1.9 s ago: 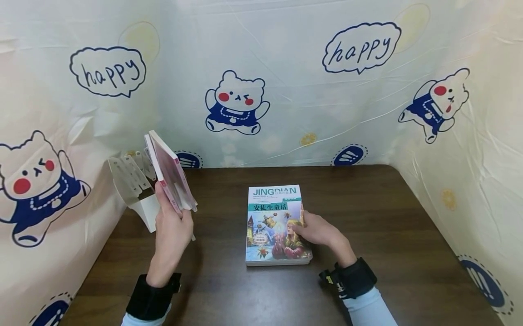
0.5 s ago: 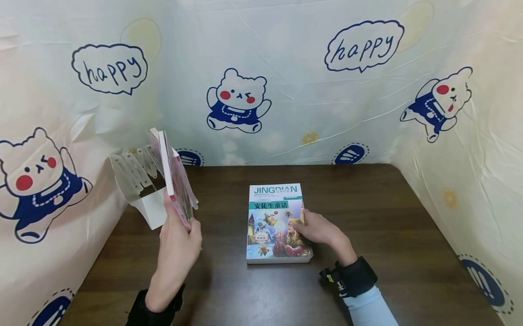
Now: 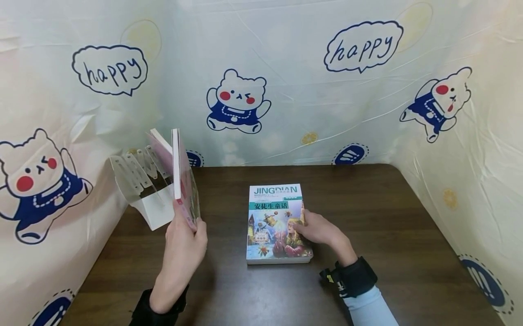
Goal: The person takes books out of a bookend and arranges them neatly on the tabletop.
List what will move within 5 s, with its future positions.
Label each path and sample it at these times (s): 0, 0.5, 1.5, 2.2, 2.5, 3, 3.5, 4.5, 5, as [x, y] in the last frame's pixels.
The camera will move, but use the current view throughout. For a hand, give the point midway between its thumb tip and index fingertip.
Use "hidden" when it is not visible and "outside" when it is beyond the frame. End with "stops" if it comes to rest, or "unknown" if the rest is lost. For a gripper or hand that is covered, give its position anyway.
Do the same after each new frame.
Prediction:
pink book with crab and houses cover: [186, 181] [199, 183] [224, 184] [229, 186] [227, 184] [228, 184] [235, 187] [252, 197] [256, 200]
left hand: [185, 208] [197, 206] [221, 200] [220, 193] [220, 189] [221, 190] [225, 192] [235, 196] [238, 199]
right hand: [288, 221] [288, 220] [288, 220] [287, 220] [287, 220] [287, 220] [294, 208] [270, 195] [272, 199]

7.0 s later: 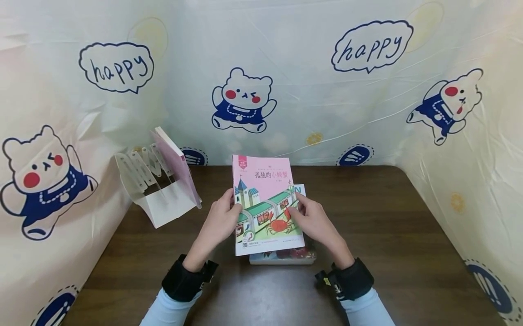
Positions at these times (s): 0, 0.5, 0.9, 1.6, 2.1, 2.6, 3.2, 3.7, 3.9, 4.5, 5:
pink book with crab and houses cover: [266, 205] [268, 205] [271, 207] [277, 210] [280, 214] [281, 217] stops
left hand: [233, 196] [235, 198] [237, 198] [241, 201] [246, 206] [248, 211] [250, 215] stops
right hand: [283, 202] [283, 205] [283, 208] [288, 211] [292, 214] [292, 216] stops

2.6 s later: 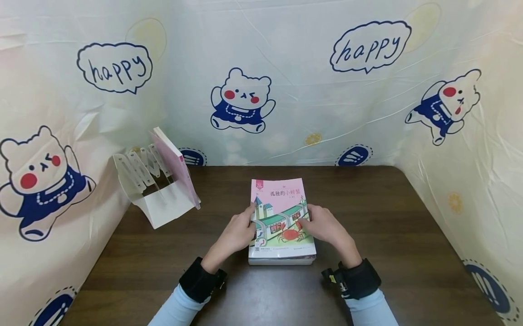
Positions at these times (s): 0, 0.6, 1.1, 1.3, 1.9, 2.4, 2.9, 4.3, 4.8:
left hand: [247, 212] [249, 215] [249, 216] [249, 216] [249, 217] [249, 218] [250, 217] [195, 190] [186, 189]

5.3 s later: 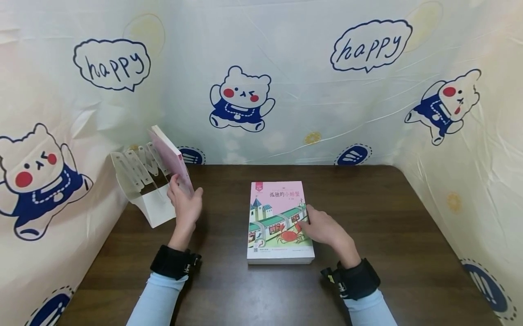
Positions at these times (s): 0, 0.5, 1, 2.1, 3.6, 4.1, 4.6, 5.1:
pink book with cartoon people cover: [174, 164] [174, 163] [174, 164] [176, 167] [180, 176] stops
left hand: [179, 180] [174, 173] [174, 173] [175, 179] [178, 184] [177, 189] stops

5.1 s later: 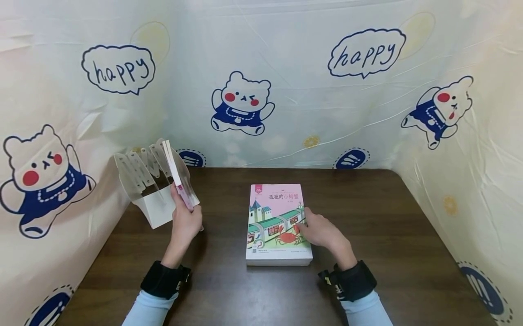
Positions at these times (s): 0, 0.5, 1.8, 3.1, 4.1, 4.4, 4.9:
pink book with cartoon people cover: [181, 180] [180, 182] [187, 185] [212, 185] [223, 183] [225, 184] [231, 183]
left hand: [176, 192] [176, 194] [181, 200] [207, 201] [219, 201] [220, 202] [227, 203]

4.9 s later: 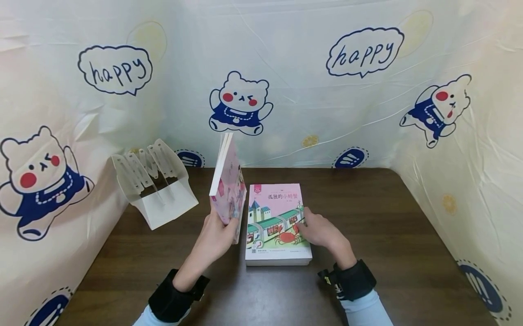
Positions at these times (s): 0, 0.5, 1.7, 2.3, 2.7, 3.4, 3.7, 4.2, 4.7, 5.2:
pink book with cartoon people cover: [230, 183] [234, 183] [242, 190] [243, 193] [248, 198] [252, 205] [252, 205] [255, 203] stops
left hand: [225, 204] [230, 204] [233, 202] [232, 203] [235, 205] [236, 209] [233, 204] [232, 200] [228, 196] [229, 196]
right hand: [292, 219] [292, 219] [286, 204] [273, 200] [268, 197] [269, 204] [269, 202] [271, 203] [273, 202] [275, 199]

